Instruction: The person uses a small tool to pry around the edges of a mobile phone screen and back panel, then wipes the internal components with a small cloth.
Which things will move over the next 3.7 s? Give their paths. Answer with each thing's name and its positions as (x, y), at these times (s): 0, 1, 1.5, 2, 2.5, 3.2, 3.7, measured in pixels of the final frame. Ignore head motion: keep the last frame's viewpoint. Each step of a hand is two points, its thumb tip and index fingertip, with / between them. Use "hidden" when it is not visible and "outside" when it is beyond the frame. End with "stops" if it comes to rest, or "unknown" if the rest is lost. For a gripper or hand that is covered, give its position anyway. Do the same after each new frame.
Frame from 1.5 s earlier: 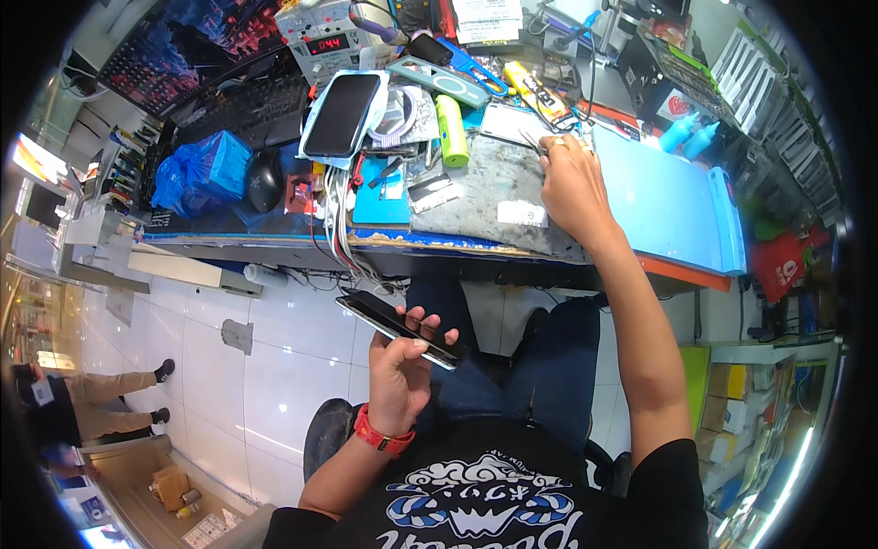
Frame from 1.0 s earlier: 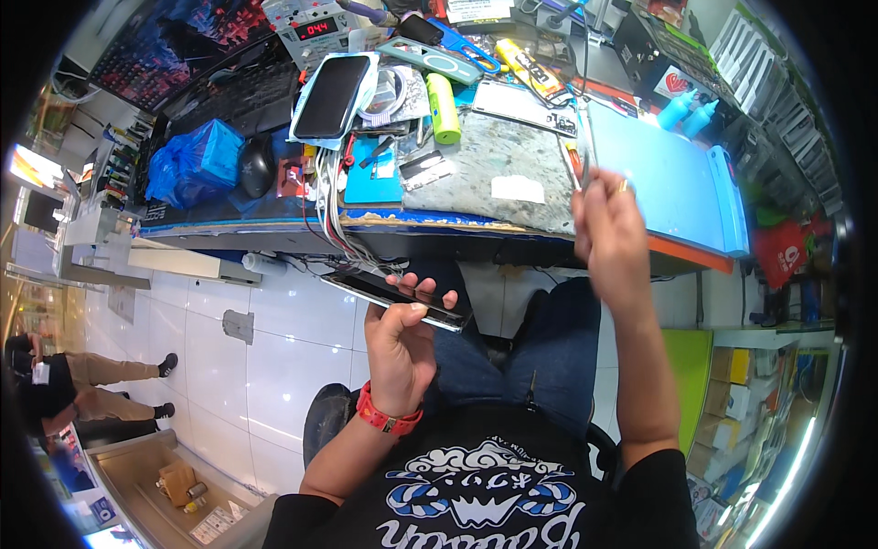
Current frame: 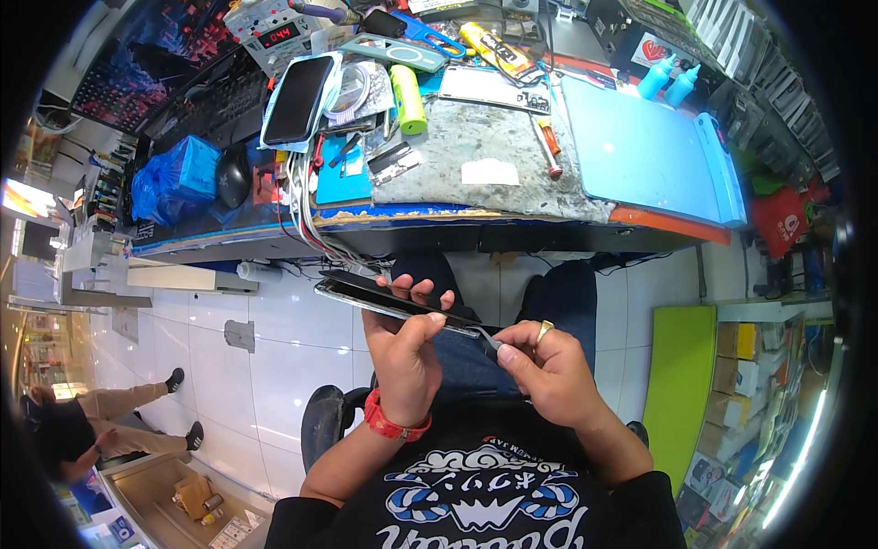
black smartphone with exposed back: (398, 305) (407, 300) (426, 304) (443, 293) (404, 308) (401, 310) (424, 296)
curved metal tweezers: (495, 343) (515, 341) (497, 346) (508, 336) (516, 320) (509, 330) hidden
left hand: (433, 318)/(388, 274) (430, 310)/(404, 280) (456, 311)/(432, 292) (442, 320)/(421, 273) (324, 349)/(430, 269) (318, 368)/(428, 280) (370, 356)/(424, 261)
right hand: (503, 353)/(494, 348) (519, 355)/(521, 343) (501, 350)/(503, 333) (506, 346)/(514, 332) (503, 332)/(497, 336) (491, 342)/(486, 348) (497, 324)/(497, 331)

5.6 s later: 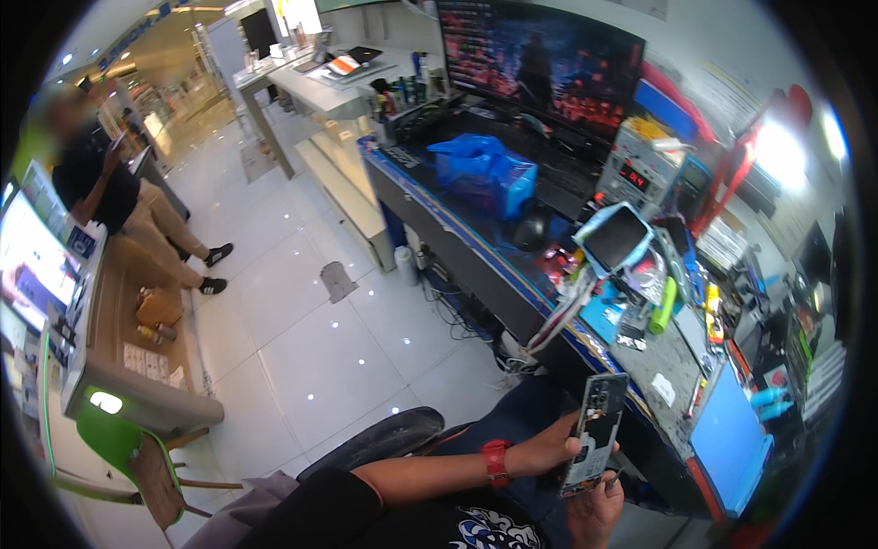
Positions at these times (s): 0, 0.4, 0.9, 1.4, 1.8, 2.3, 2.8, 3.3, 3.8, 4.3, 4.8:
black smartphone with exposed back: (595, 434) (597, 414) (610, 424) (585, 430) (583, 435) (592, 438) (590, 439) (586, 436) (581, 437) (584, 444) (568, 435)
curved metal tweezers: hidden (614, 467) (633, 487) (572, 498) (587, 500) (601, 505) (607, 505) (599, 506) (594, 508) (577, 520) (612, 514)
left hand: (572, 444)/(612, 421) (569, 422)/(612, 393) (590, 405)/(609, 405) (593, 449)/(591, 416) (586, 458)/(593, 411) (596, 469)/(606, 416) (595, 471)/(605, 416) (587, 467)/(603, 415) (581, 464)/(599, 419) (582, 459)/(599, 410) (571, 445)/(585, 406)
right hand: (602, 482)/(600, 481) (597, 473)/(598, 464) (618, 470)/(623, 467) (575, 487)/(585, 486) (578, 488)/(593, 491) (593, 489)/(605, 489) (599, 489)/(608, 489) (595, 489)/(603, 489) (592, 491)/(600, 490) (568, 502)/(594, 495) (591, 506)/(616, 496)

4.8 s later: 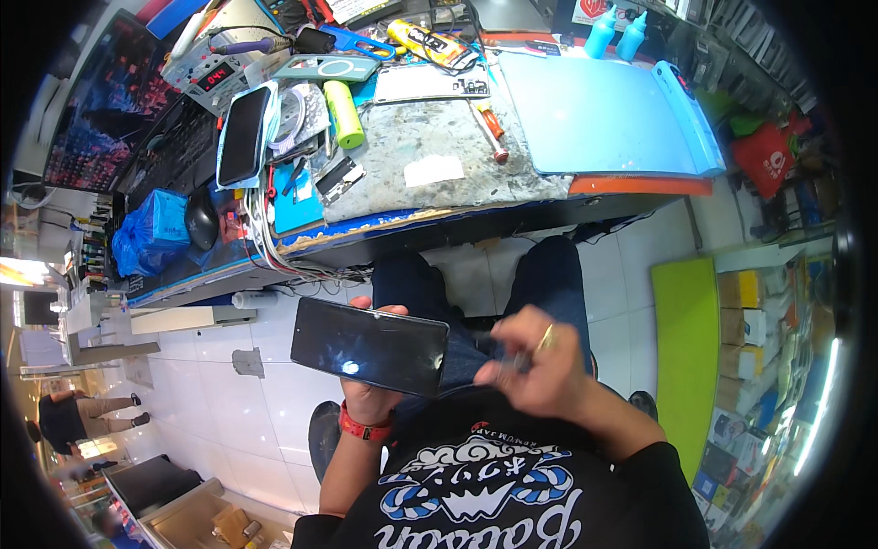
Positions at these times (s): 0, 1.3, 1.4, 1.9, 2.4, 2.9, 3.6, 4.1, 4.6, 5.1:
black smartphone with exposed back: (369, 347) (369, 331) (371, 330) (449, 360) (455, 358) (459, 358) (400, 336) (394, 338) (395, 338) (402, 345)
curved metal tweezers: (510, 365) (472, 124) stops
small white pry card: (434, 170) (473, 211) (481, 263) (532, 305) (535, 308) (530, 309) (517, 330) (497, 351) (483, 375) (491, 365)
left hand: (369, 361)/(364, 297) (361, 333)/(372, 316) (361, 334)/(376, 319) (428, 358)/(429, 328) (441, 355)/(448, 332) (444, 357)/(455, 337) (417, 355)/(407, 327) (394, 346)/(406, 327) (405, 348)/(405, 325) (409, 358)/(411, 336)
right hand: (478, 378)/(499, 335) (483, 199)/(480, 205) (490, 252)/(487, 258) (541, 296)/(539, 295) (544, 300)/(541, 302) (540, 301)/(539, 302) (527, 322)/(524, 323) (506, 346)/(511, 347) (484, 369)/(479, 369) (494, 350)/(491, 351)

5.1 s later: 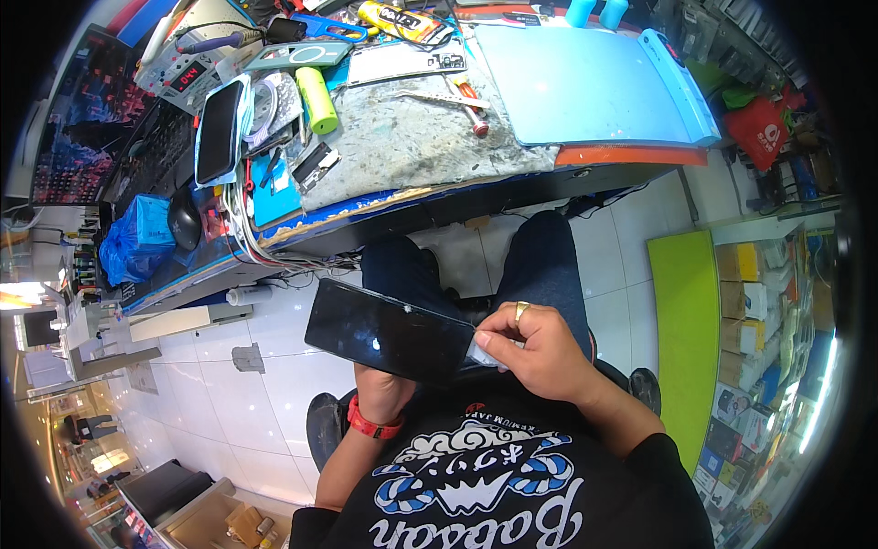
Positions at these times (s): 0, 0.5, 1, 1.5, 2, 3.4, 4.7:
small white pry card: (481, 350) (487, 343) (490, 334) (490, 337) (487, 347) (491, 348) (489, 358)
left hand: (398, 346)/(399, 323) (402, 344)/(397, 320) (417, 343)/(400, 318) (414, 351)/(403, 325) (411, 356)/(402, 328) (412, 361)/(401, 331) (399, 369)/(390, 328)
right hand: (484, 334)/(481, 335) (484, 339)/(483, 335) (487, 324)/(483, 330) (486, 329)/(483, 333) (486, 335)/(483, 343) (504, 330)/(502, 333) (599, 320)/(576, 335)

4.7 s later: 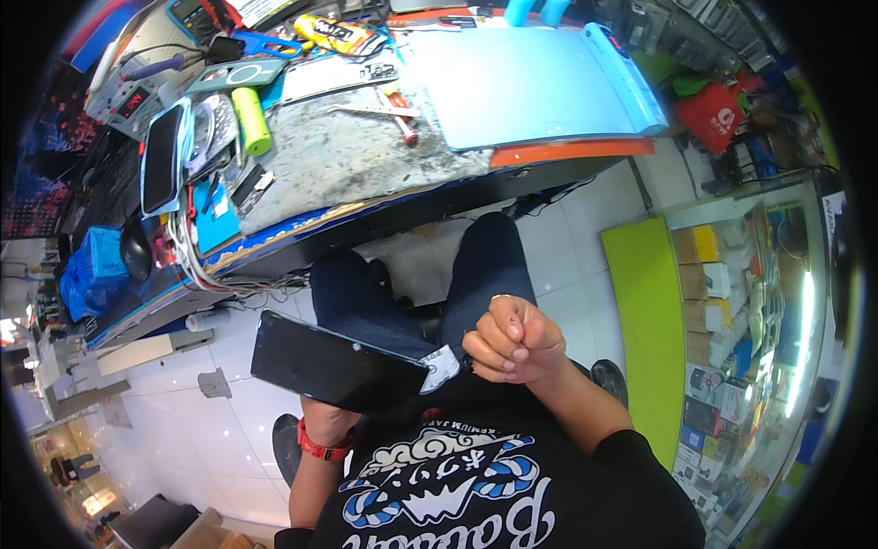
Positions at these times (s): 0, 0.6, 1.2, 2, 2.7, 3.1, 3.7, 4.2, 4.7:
left hand: (350, 386)/(337, 346) (355, 387)/(341, 344) (355, 386)/(344, 346) (360, 387)/(344, 353) (361, 386)/(345, 351) (352, 377)/(345, 346) (378, 382)/(358, 352) stops
right hand: (544, 323)/(521, 340) (534, 321)/(524, 340) (525, 329)/(514, 342) (526, 332)/(524, 358) (517, 347)/(513, 357) (475, 347)/(464, 332) (449, 356)/(447, 358) (445, 350)/(441, 354) (449, 347)/(445, 350)

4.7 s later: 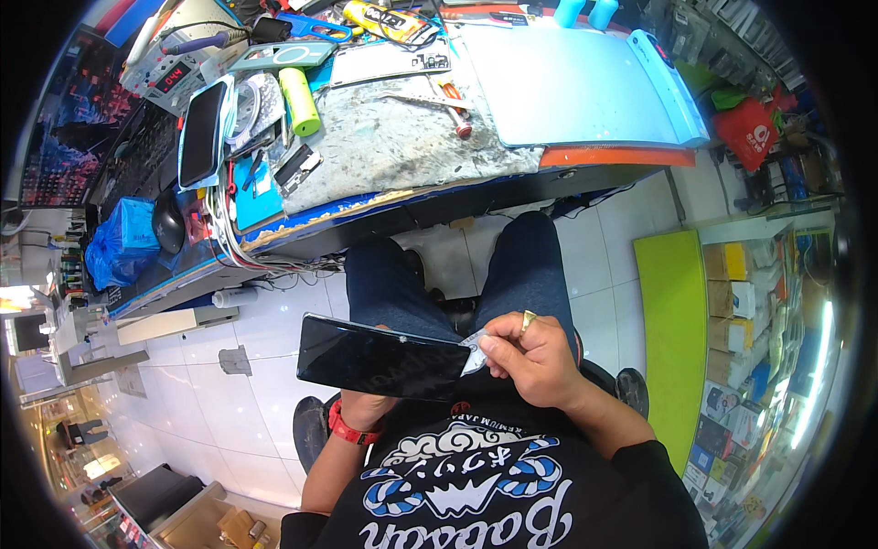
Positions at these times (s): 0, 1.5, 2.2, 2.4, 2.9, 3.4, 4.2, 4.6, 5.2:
black smartphone with exposed back: (383, 358) (389, 329) (400, 332) (401, 330) (401, 326) (398, 329) (409, 331) (406, 326) (406, 324)
small white pry card: (475, 354) (466, 333) (461, 328) (465, 330) (458, 319) (459, 316) (471, 329) (465, 320) (464, 315)
left hand: (405, 369)/(392, 343) (404, 340)/(396, 313) (412, 342)/(404, 313) (413, 342)/(406, 310) (416, 335)/(411, 311) (410, 337)/(402, 312) (425, 347)/(414, 311) (420, 336)/(411, 307) (422, 334)/(414, 305)
right hand: (486, 341)/(482, 344) (471, 317)/(468, 326) (466, 326)/(466, 332) (465, 333)/(466, 335) (455, 315)/(457, 324) (462, 308)/(459, 316) (470, 327)/(472, 329) (469, 312)/(465, 322) (473, 307)/(465, 315)

